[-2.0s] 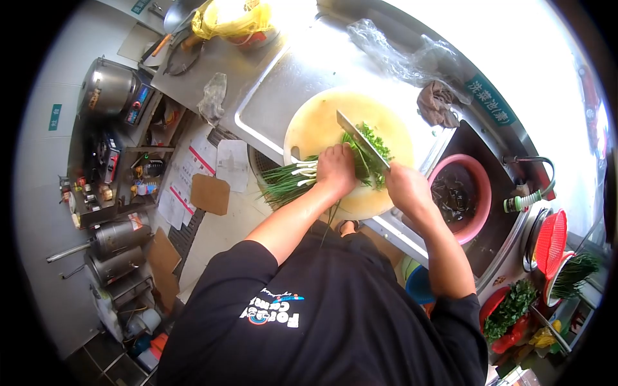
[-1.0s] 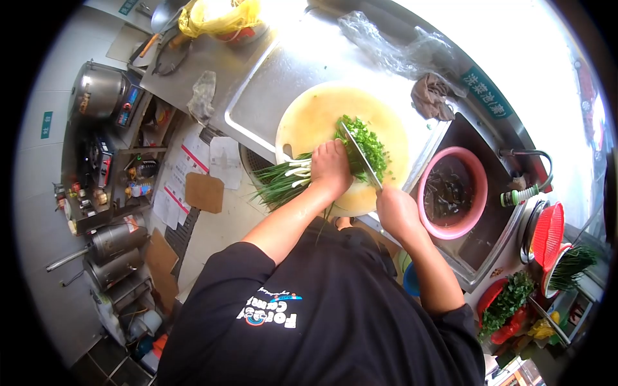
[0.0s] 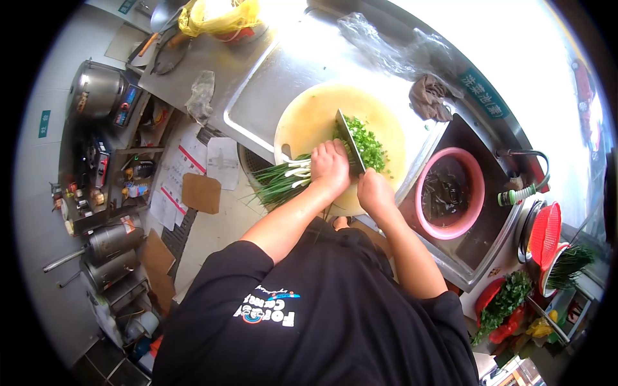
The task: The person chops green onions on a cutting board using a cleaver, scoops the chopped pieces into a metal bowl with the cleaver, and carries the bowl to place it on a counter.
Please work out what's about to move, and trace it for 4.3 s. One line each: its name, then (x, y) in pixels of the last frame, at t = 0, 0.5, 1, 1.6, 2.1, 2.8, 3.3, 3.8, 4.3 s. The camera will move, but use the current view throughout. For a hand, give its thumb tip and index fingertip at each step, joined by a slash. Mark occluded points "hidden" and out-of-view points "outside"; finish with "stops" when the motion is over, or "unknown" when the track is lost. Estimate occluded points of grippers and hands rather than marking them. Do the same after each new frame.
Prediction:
steel cleaver: (350, 141) (365, 144) (358, 148) (357, 158) (356, 154) (347, 129) (346, 128) (350, 133) (342, 138)
left hand: (341, 162)/(335, 142) (346, 168)/(337, 136) (350, 185)/(332, 134) (343, 174)/(330, 138) (340, 169)/(328, 136) stops
right hand: (362, 176)/(367, 181) (374, 188)/(379, 193) (370, 192)/(375, 194) (375, 203)/(381, 202) (371, 211)/(382, 200) (378, 166)/(381, 169) (377, 160)/(382, 161) (379, 167)/(385, 171) (367, 174)/(370, 174)

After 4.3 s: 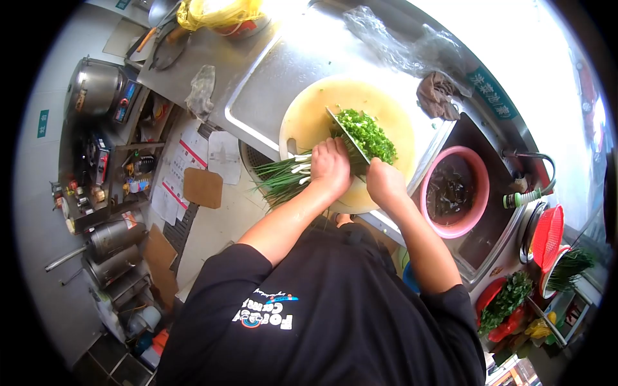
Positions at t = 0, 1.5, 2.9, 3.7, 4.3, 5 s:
steel cleaver: (349, 136) (370, 151) (352, 126) (354, 125) (355, 147) (353, 134)
left hand: (343, 170)/(337, 144) (350, 163)/(340, 135) (347, 160)/(335, 134) (349, 160)/(339, 138) (351, 172)/(328, 127) (346, 167)/(333, 139)
right hand: (374, 174)/(377, 174) (385, 195)/(391, 199) (367, 160)/(375, 165) (373, 159)/(379, 163) (372, 187)/(379, 191) (366, 169)/(373, 174)

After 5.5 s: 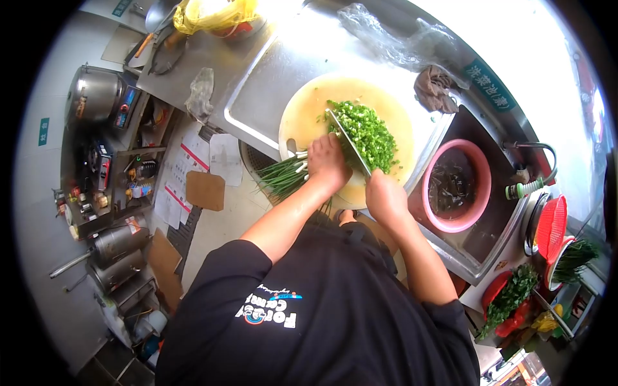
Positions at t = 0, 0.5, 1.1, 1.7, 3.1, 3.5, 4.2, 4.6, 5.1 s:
steel cleaver: (349, 141) (360, 127) (364, 124) (360, 136) (361, 144) (350, 123) (358, 132) (357, 138) (356, 121)
bunch of green onions: (305, 168) (306, 166) (310, 151) stops
left hand: (346, 166)/(331, 140) (344, 167)/(334, 137) (349, 156)/(336, 121) (350, 158)/(336, 131) (350, 159)/(334, 136) (350, 154)/(336, 133) (351, 157)/(334, 120) (345, 161)/(332, 133) (344, 158)/(333, 131)
right hand: (371, 184)/(375, 185) (374, 161)/(381, 165) (377, 160)/(383, 164) (383, 181)/(386, 183) (385, 188)/(388, 189) (367, 160)/(371, 163) (371, 173)/(379, 178) (381, 183)/(382, 183) (373, 157)/(380, 161)

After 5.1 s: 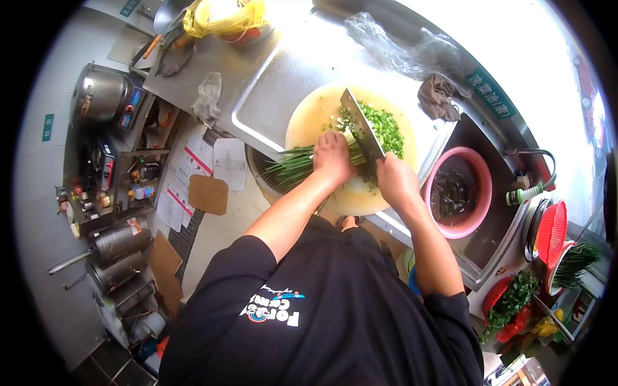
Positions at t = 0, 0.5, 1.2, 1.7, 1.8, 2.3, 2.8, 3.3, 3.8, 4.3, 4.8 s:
steel cleaver: (362, 127) (351, 131) (354, 141) (359, 139) (360, 147) (348, 126) (359, 135) (359, 139) (363, 130) (347, 123) (360, 150)
right hand: (378, 163)/(385, 167) (371, 170)/(373, 170) (375, 183)/(377, 182) (378, 176)/(386, 182) (379, 183)/(386, 188) (366, 158)/(371, 160) (373, 175)/(381, 180) (373, 179)/(380, 183) (377, 170)/(384, 176) (362, 159)/(367, 164) (373, 189)/(380, 194)

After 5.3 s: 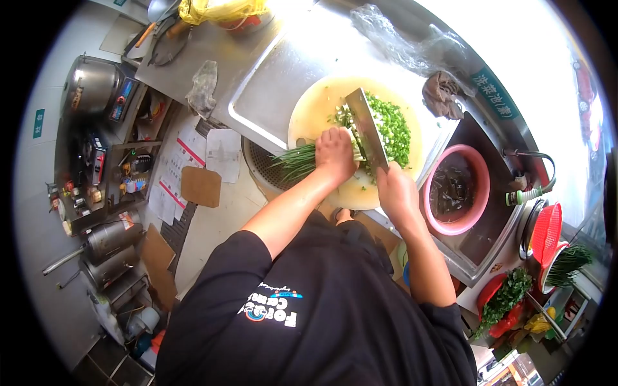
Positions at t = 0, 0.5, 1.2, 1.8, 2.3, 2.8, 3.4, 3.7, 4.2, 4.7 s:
steel cleaver: (366, 129) (363, 142) (365, 138) (357, 127) (345, 124) (362, 137) (350, 129) (354, 122) (344, 124) (348, 124)
right hand: (379, 170)/(386, 177) (377, 181)/(384, 187) (379, 178)/(386, 184) (374, 167)/(381, 173) (361, 162)/(366, 165) (376, 178)/(384, 184) (367, 167)/(373, 170) (369, 159)/(377, 164) (361, 160)/(367, 164) (364, 159)/(372, 162)

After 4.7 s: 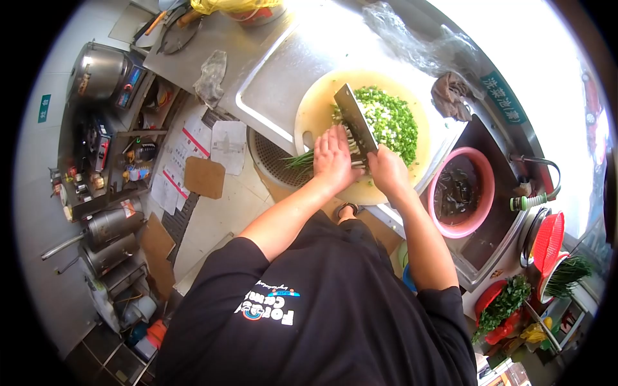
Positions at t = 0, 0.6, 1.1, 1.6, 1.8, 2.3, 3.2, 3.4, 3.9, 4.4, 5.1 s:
steel cleaver: (355, 119) (364, 147) (356, 122) (366, 121) (371, 125) (365, 132) (366, 135) (354, 122) (360, 132) (350, 122) (347, 126)
bunch of green onions: (323, 155) (325, 157) (325, 156) (330, 144) (329, 144) (329, 147) (328, 151) stops
left hand: (355, 166)/(340, 124) (350, 160)/(340, 131) (351, 162)/(341, 130) (353, 150)/(350, 119) (354, 151)/(348, 121) (351, 151)/(342, 119) (351, 152)/(343, 125) (350, 152)/(343, 127) (349, 152)/(341, 126) (344, 157)/(337, 130) (344, 153)/(338, 130)
right hand: (370, 155)/(378, 158) (380, 187)/(386, 192) (372, 158)/(379, 163) (377, 158)/(384, 164) (382, 166)/(388, 172) (376, 173)/(383, 179) (378, 175)/(386, 180) (368, 161)/(374, 165) (373, 172)/(381, 177) (368, 159)/(373, 163) (363, 162)/(370, 166)

